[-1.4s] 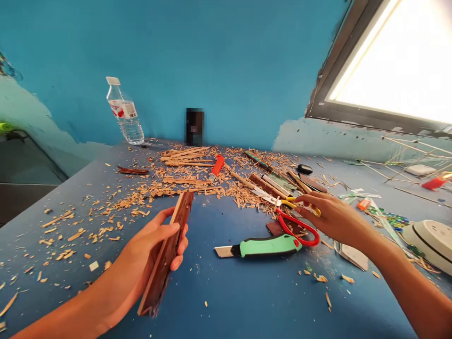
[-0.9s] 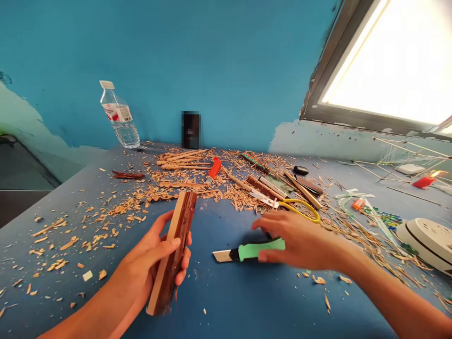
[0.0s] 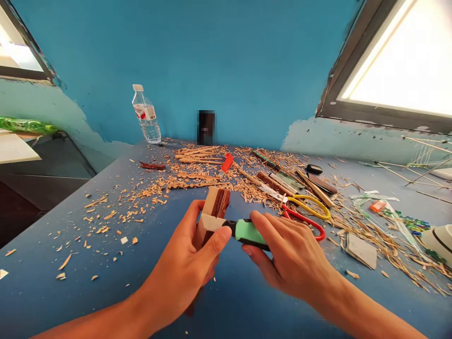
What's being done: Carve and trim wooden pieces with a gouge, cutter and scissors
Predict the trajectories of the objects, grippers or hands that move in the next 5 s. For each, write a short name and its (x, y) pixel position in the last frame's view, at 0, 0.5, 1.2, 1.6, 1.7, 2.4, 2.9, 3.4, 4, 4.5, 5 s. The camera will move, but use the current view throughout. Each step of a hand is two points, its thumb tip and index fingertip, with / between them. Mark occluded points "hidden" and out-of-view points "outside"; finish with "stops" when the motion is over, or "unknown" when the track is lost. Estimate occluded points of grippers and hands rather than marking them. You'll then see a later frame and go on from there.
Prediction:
wood block with reddish bark: (206, 240) (217, 199) (218, 180) (227, 177) (232, 179) (222, 234) (224, 225) (231, 187) (218, 235) (216, 232) (224, 197)
green and black utility knife: (249, 233) (241, 186) (245, 169) (248, 162) (252, 153) (260, 210) (253, 197) (248, 161) (250, 211) (249, 208) (245, 176)
left hand: (231, 224)/(221, 219) (233, 176)/(231, 179) (239, 161)/(237, 163) (249, 158)/(245, 158) (255, 160)/(251, 161) (272, 233)/(240, 222) (265, 199)/(238, 203) (248, 163)/(244, 165) (260, 219)/(232, 215) (256, 208)/(232, 215) (244, 170)/(240, 172)
right hand: (245, 241)/(248, 224) (237, 192)/(243, 189) (240, 174)/(249, 169) (249, 170)/(255, 164) (252, 164)/(258, 159) (259, 216)/(264, 212) (253, 202)/(255, 200) (246, 171)/(252, 167) (250, 218)/(252, 213) (251, 214)/(252, 211) (242, 182)/(248, 179)

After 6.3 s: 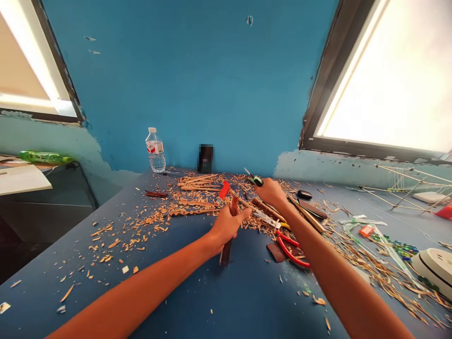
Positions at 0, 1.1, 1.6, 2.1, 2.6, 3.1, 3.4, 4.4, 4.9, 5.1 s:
wood block with reddish bark: (229, 231) (218, 252) (216, 245) (213, 253) (211, 252) (204, 230) (198, 249) (205, 261) (201, 258) (201, 260)
green and black utility knife: (257, 181) (246, 236) (262, 206) (240, 251) (236, 251) (252, 221) (250, 234) (251, 222) (239, 250) (229, 259)
left hand: (248, 207)/(246, 208) (239, 229)/(231, 232) (227, 227)/(221, 221) (222, 245)/(216, 228) (227, 243)/(220, 235) (223, 221)/(214, 215) (213, 229)/(209, 231) (226, 243)/(216, 241) (227, 257)/(217, 243) (226, 254)/(219, 244)
right hand: (252, 189)/(257, 187) (251, 243)/(249, 237) (251, 209)/(258, 212) (235, 254)/(238, 248) (228, 254)/(238, 249) (242, 222)/(249, 229) (243, 240)/(247, 236) (244, 227)/(249, 226) (232, 254)/(231, 244) (221, 268)/(221, 258)

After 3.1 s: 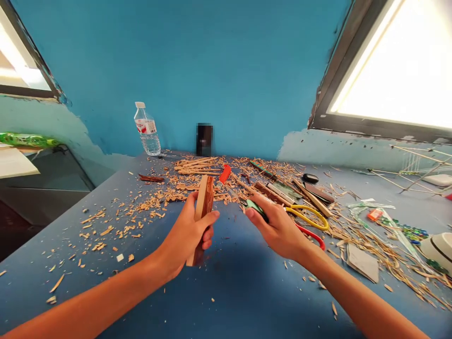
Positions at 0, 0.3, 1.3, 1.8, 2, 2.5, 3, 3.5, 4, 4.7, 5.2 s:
wood block with reddish bark: (201, 218) (194, 240) (203, 252) (198, 251) (198, 252) (191, 259) (204, 256) (202, 246) (199, 247) (201, 234) (205, 238)
green and black utility knife: (255, 208) (253, 221) (254, 208) (241, 240) (230, 250) (272, 202) (242, 248) (230, 257) (269, 182) (232, 250) (230, 254)
left hand: (223, 209)/(212, 202) (211, 218)/(207, 219) (226, 233)/(215, 229) (227, 251)/(216, 232) (226, 247)/(218, 233) (211, 239)/(211, 244) (219, 249)/(224, 233) (225, 239)/(220, 231) (227, 234)/(216, 230) (226, 247)/(215, 216) (228, 243)/(218, 221)
right hand: (244, 209)/(251, 216) (244, 228)/(249, 223) (246, 214)/(251, 213) (233, 245)/(232, 233) (221, 261)/(221, 249) (262, 201)/(266, 204) (235, 258)/(237, 258) (226, 264)/(228, 260) (259, 184)/(262, 189) (225, 260)/(227, 251) (221, 263)/(226, 251)

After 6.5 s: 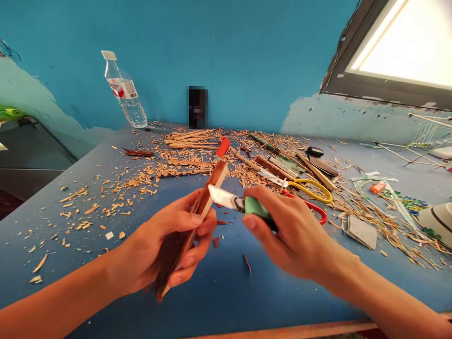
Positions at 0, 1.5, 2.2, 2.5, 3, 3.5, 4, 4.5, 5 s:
wood block with reddish bark: (191, 231) (192, 216) (193, 201) (200, 201) (184, 227) (191, 216) (176, 228) (181, 231) (193, 229)
green and black utility knife: (254, 208) (252, 195) (229, 194) (257, 129) (250, 191) (227, 208) (257, 140) (246, 211) (232, 225)
left hand: (209, 214)/(214, 209) (206, 194)/(209, 196) (224, 179)/(215, 184) (226, 179)/(214, 180) (199, 199)/(208, 201) (210, 196)/(209, 200) (200, 186)/(200, 201) (205, 202)/(208, 198) (223, 223)/(219, 205)
right hand: (243, 214)/(244, 210) (242, 201)/(242, 193) (222, 200)/(225, 195) (243, 143)/(249, 141) (242, 193)/(237, 188) (219, 212)/(222, 203) (250, 140)/(250, 145) (237, 221)/(234, 207) (225, 234)/(222, 217)

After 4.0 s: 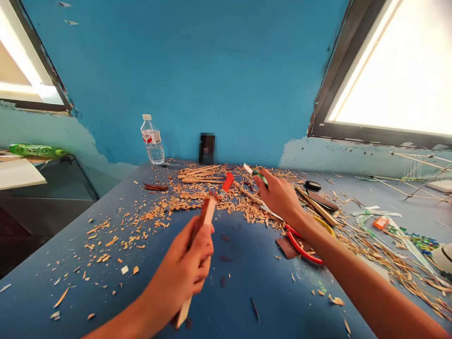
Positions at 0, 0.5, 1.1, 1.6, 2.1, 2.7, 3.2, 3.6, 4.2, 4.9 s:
wood block with reddish bark: (195, 256) (199, 259) (210, 257) (210, 258) (218, 269) (212, 266) (216, 262) (213, 267) (214, 257) (214, 256)
green and black utility knife: (261, 177) (254, 243) (242, 256) (240, 252) (268, 185) (263, 236) (255, 252) (256, 253) (259, 256) (246, 257)
left hand: (217, 219)/(213, 232) (220, 233)/(221, 230) (235, 252)/(230, 236) (234, 240)/(227, 233) (244, 223)/(235, 235) (228, 234)/(225, 238) (221, 244)/(221, 233) (219, 239)/(221, 235) (218, 236)/(220, 228) (241, 258)/(229, 230)
right hand: (254, 177)/(254, 181) (246, 252)/(243, 238) (236, 264)/(233, 248) (235, 255)/(235, 238) (260, 195)/(261, 197) (252, 243)/(252, 234) (245, 260)/(245, 243) (247, 261)/(246, 243) (249, 265)/(248, 244) (237, 265)/(239, 247)

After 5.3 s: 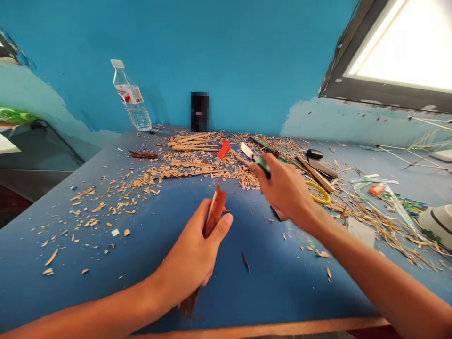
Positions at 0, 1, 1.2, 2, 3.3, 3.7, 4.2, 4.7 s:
wood block with reddish bark: (205, 245) (189, 184) (193, 203) (203, 223) (193, 220) (195, 227) (194, 225) (189, 222)
green and black utility knife: (262, 165) (254, 205) (248, 216) (236, 221) (227, 224) (228, 205) (248, 182) (235, 209)
left hand: (229, 206)/(222, 210) (188, 199)/(193, 166) (216, 218)/(206, 177) (236, 213)/(223, 191) (220, 214)/(210, 187) (220, 203)/(210, 192) (204, 205)/(203, 191) (213, 215)/(206, 192)
right hand: (250, 173)/(254, 177) (244, 211)/(244, 208) (238, 224)/(238, 214) (230, 226)/(228, 216) (220, 230)/(215, 219) (222, 207)/(222, 197) (249, 183)/(242, 169) (228, 217)/(221, 203)

